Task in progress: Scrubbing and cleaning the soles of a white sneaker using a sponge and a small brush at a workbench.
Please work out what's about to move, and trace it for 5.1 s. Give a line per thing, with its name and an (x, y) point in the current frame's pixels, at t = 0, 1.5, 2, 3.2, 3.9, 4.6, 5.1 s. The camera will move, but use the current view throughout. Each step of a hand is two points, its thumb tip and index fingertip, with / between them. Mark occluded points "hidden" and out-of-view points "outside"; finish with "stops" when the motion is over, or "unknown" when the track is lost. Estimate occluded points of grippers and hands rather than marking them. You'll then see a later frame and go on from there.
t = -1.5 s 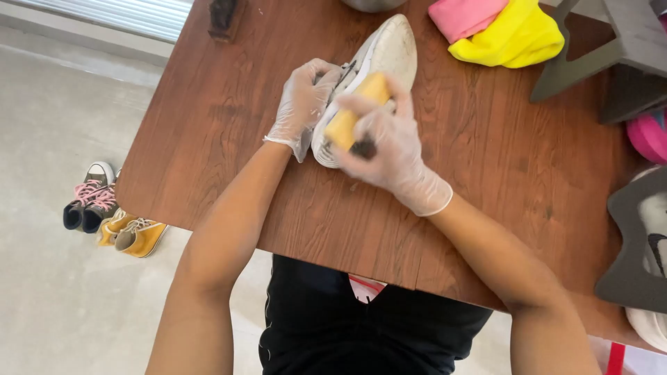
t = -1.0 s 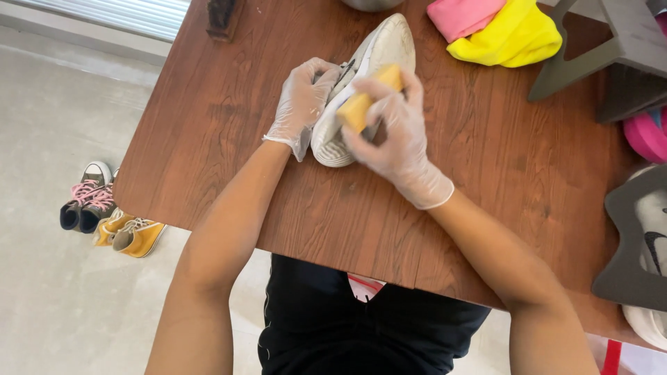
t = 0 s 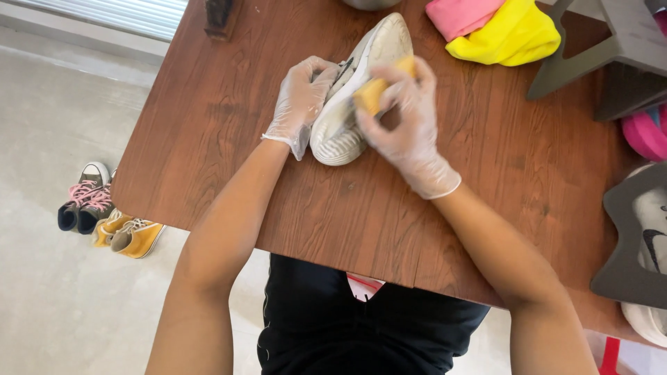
wooden brush with blue bristles: (385, 85) (402, 89) (394, 118) (394, 122) (391, 117) (378, 117) (395, 97)
right hand: (359, 101)/(384, 108) (381, 106)/(403, 107) (373, 140)/(397, 144) (374, 146)/(399, 149) (373, 139)/(398, 143) (356, 140)/(382, 141) (373, 116)/(397, 120)

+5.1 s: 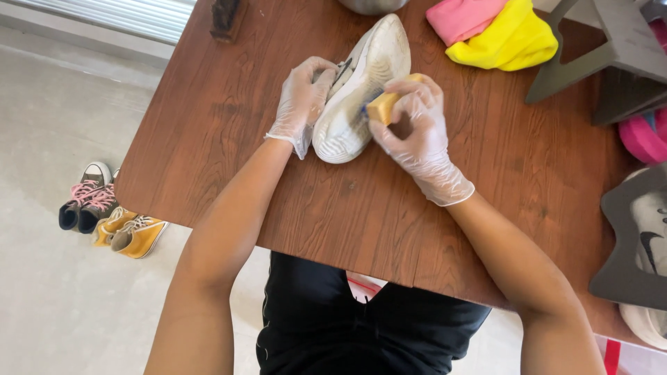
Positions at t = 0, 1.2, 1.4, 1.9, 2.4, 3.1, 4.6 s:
wooden brush with blue bristles: (394, 99) (357, 104) (350, 101) (363, 114) (390, 117) (398, 119) (344, 88)
right hand: (372, 117)/(396, 121) (335, 138)/(355, 117) (329, 134)/(354, 129) (342, 140)/(362, 133) (369, 141)/(396, 145) (377, 139)/(403, 145) (325, 121)/(321, 91)

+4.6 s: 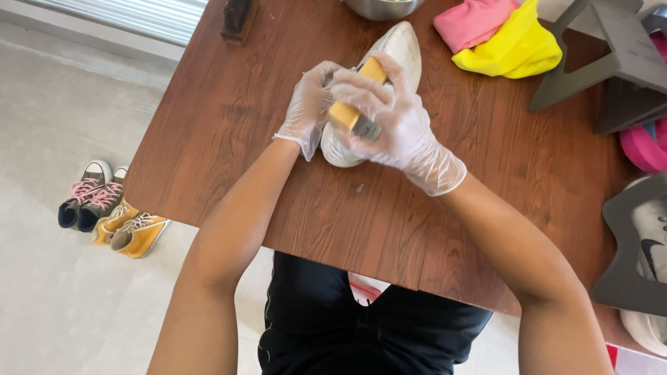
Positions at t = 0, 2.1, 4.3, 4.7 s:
white sneaker: (372, 92) (364, 106) (374, 97) (372, 97)
wooden brush with blue bristles: (357, 94) (394, 51) (381, 147) (376, 159)
right hand: (337, 126)/(336, 96) (359, 93)/(357, 66) (357, 177)/(370, 161) (356, 187)/(371, 164)

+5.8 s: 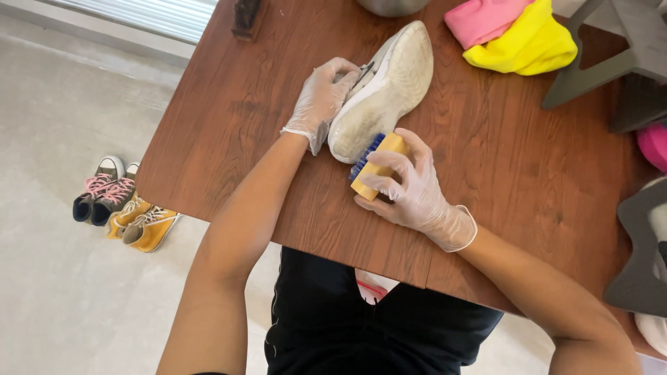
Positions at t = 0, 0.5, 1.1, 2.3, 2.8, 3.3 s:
wooden brush with blue bristles: (377, 166) (375, 143) (342, 148) (387, 111) (339, 149) (368, 89)
left hand: (355, 72)/(360, 77) (356, 72)/(359, 77) (355, 73)/(359, 77) (367, 93)/(381, 80) (361, 83)/(376, 73) (360, 76)/(372, 68)
right hand: (356, 190)/(374, 175) (346, 176)/(363, 168) (326, 174)/(315, 170) (370, 138)/(380, 107) (332, 169)/(331, 137) (359, 131)/(365, 67)

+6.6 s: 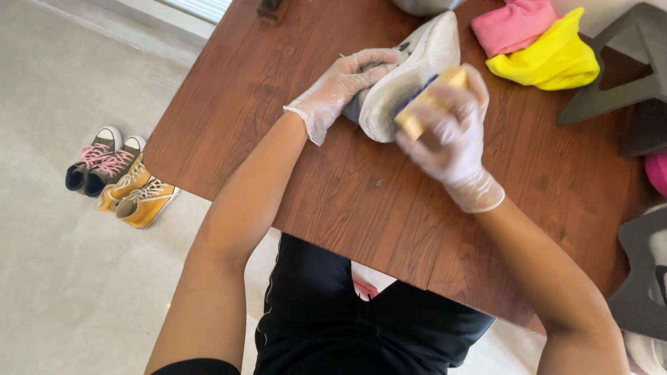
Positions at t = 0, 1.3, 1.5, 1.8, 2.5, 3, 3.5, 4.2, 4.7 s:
white sneaker: (407, 77) (406, 85) (407, 86) (410, 88) (405, 92) (409, 94) stops
wooden brush with blue bristles: (430, 102) (457, 89) (430, 108) (412, 113) (458, 74) (478, 40) (487, 41) (478, 55) (496, 44)
left hand: (387, 68)/(398, 62) (390, 74)/(399, 50) (390, 76)/(399, 49) (392, 74)/(399, 49) (390, 79)/(397, 57) (392, 76)/(400, 61) (393, 76)/(401, 62) stops
right hand: (396, 129)/(412, 114) (432, 103)/(443, 97) (404, 138)/(413, 123) (386, 141)/(398, 124) (431, 101)/(447, 77) (464, 51)/(482, 22) (486, 50)/(492, 22) (480, 60)/(487, 32) (498, 44)/(496, 29)

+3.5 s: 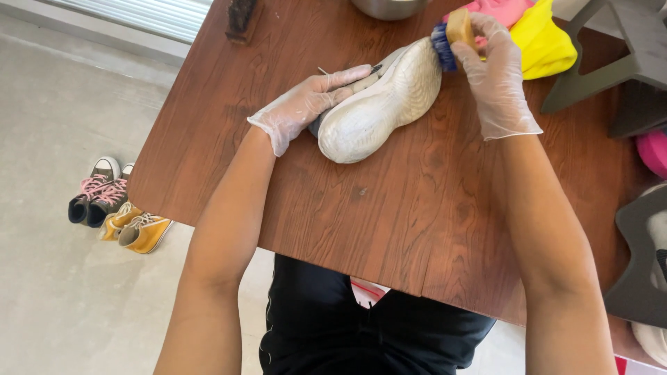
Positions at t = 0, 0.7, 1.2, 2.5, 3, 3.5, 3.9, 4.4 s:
wooden brush with blue bristles: (456, 41) (449, 55) (465, 44) (398, 112) (456, 65) (432, 77) (356, 130) (361, 103)
right hand: (457, 49)/(459, 22) (451, 61)/(455, 32) (467, 43)/(464, 28) (392, 118)/(414, 98) (452, 61)/(471, 42) (423, 80)/(452, 55) (358, 139)/(374, 110) (362, 125)/(370, 89)

